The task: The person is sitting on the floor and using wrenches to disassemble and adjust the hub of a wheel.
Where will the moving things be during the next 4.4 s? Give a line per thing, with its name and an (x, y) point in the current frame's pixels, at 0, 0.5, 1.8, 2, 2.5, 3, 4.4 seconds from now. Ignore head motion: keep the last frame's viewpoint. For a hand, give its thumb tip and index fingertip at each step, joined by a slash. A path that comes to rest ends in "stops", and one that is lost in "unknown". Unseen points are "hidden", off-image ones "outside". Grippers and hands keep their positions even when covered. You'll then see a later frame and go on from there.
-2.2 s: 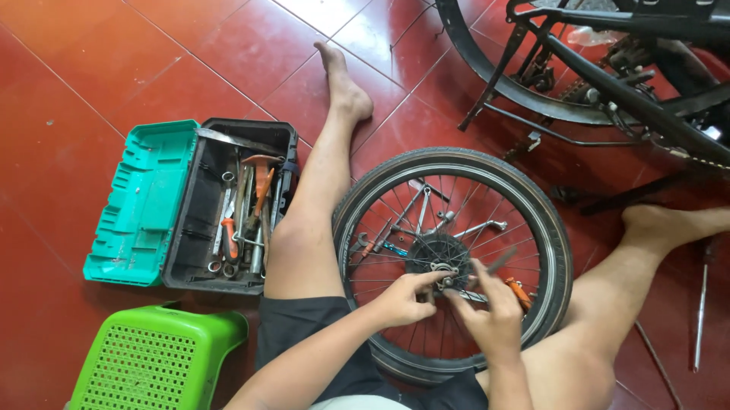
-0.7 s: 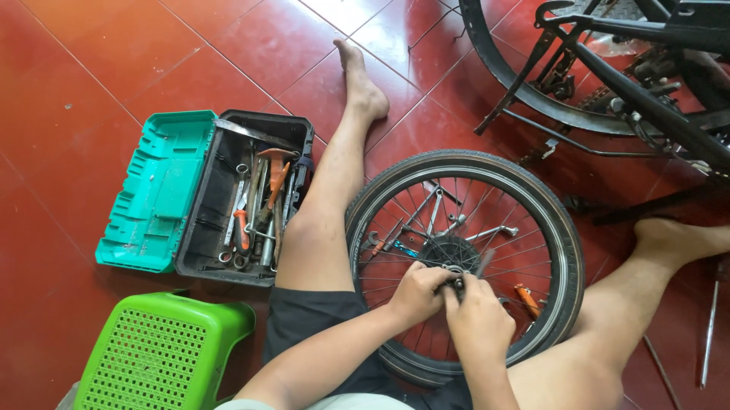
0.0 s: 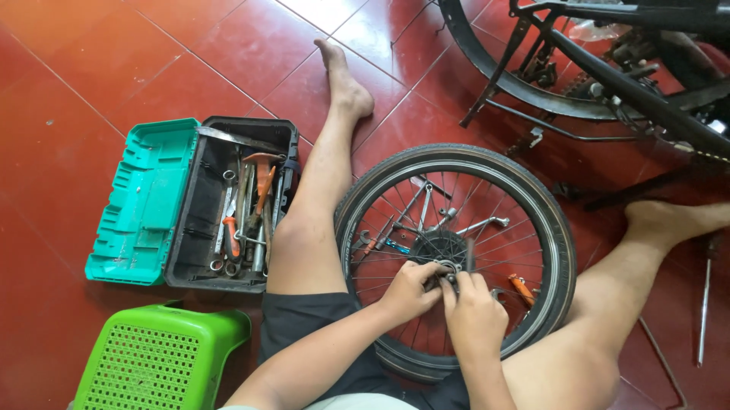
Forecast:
left hand: (441, 287)/(450, 273) (443, 285)/(452, 265) (441, 288)/(453, 271) (437, 290)/(451, 269) (435, 291)/(454, 272) (436, 297)/(455, 270) (432, 301)/(450, 271)

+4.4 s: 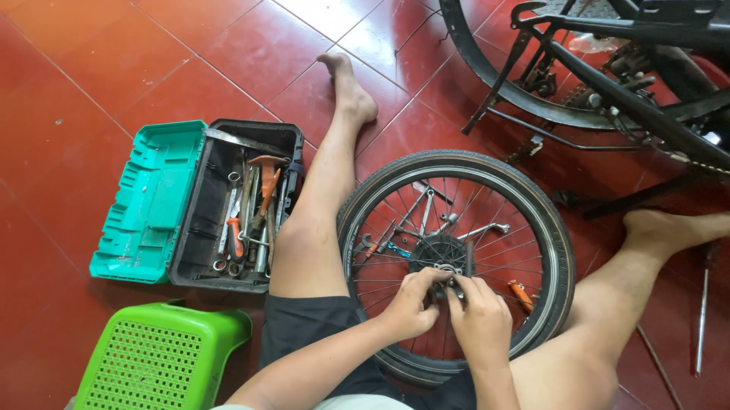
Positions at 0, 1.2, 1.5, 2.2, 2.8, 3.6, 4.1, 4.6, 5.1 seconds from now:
dark metal chisel rod: (469, 263) (475, 266) (492, 261) (485, 259) (493, 264) (490, 259) (483, 256) (473, 255) (481, 260)
right hand: (450, 292)/(456, 278) (445, 290)/(461, 283) (444, 290)/(473, 263) (446, 290)/(470, 261) (449, 293)/(474, 268) (444, 297)/(472, 261) (440, 292)/(464, 261) stops

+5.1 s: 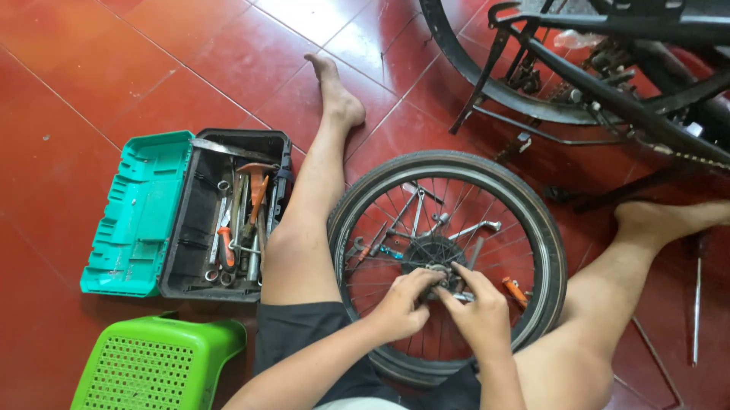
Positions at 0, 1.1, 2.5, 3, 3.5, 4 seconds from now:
left hand: (421, 305)/(444, 277) (425, 306)/(443, 275) (434, 302)/(452, 271) (432, 300)/(454, 278) (442, 291)/(449, 282) (445, 297)/(437, 282)
right hand: (440, 290)/(455, 264) (448, 295)/(453, 274) (445, 293)/(455, 275) (446, 294)/(454, 281) (449, 291)/(451, 281) (459, 289)/(450, 282)

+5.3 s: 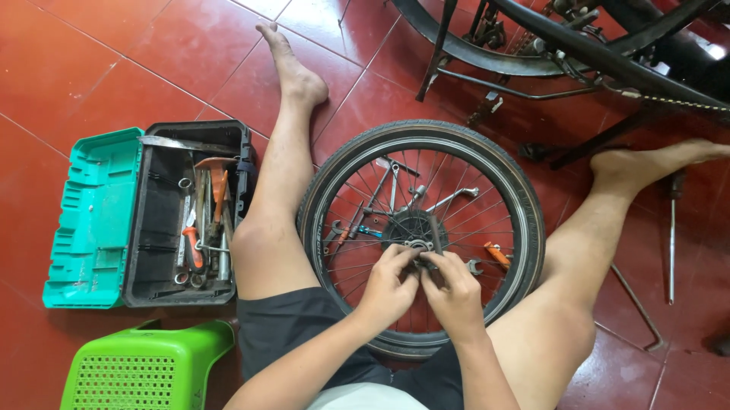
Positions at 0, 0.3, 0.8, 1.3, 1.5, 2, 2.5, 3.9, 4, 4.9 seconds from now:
left hand: (415, 269)/(427, 250) (411, 269)/(420, 254) (418, 263)/(424, 252) (410, 257)/(424, 247) (416, 261)/(431, 254) (417, 264)/(427, 256) (420, 267)/(422, 263) (417, 260)/(426, 254) (418, 261)/(425, 256) (420, 268)/(416, 269)

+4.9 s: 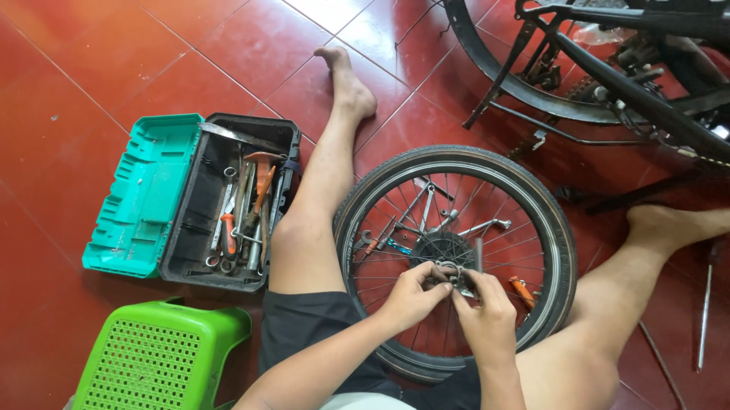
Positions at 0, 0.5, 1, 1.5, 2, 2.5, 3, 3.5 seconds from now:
dark metal chisel rod: (479, 260) (466, 257) (466, 259) (297, 234) (239, 244) (245, 246) hidden hidden
small round metal hub part: (452, 281) (449, 278) (446, 279) (302, 264) (242, 263) (248, 254) (237, 248) (248, 246)
left hand: (450, 286)/(446, 286) (447, 281)/(448, 279) (451, 286)/(446, 283) (305, 262)/(306, 253) (242, 267)/(236, 253) (240, 262)/(241, 253) (236, 246)/(235, 234) (242, 247)/(245, 237)
right hand: (456, 289)/(464, 272) (452, 290)/(451, 269) (461, 290)/(453, 272) (303, 272)/(285, 253) (253, 269)/(230, 247) (257, 254)/(246, 243) (236, 256)/(223, 237) (249, 252)/(251, 236)

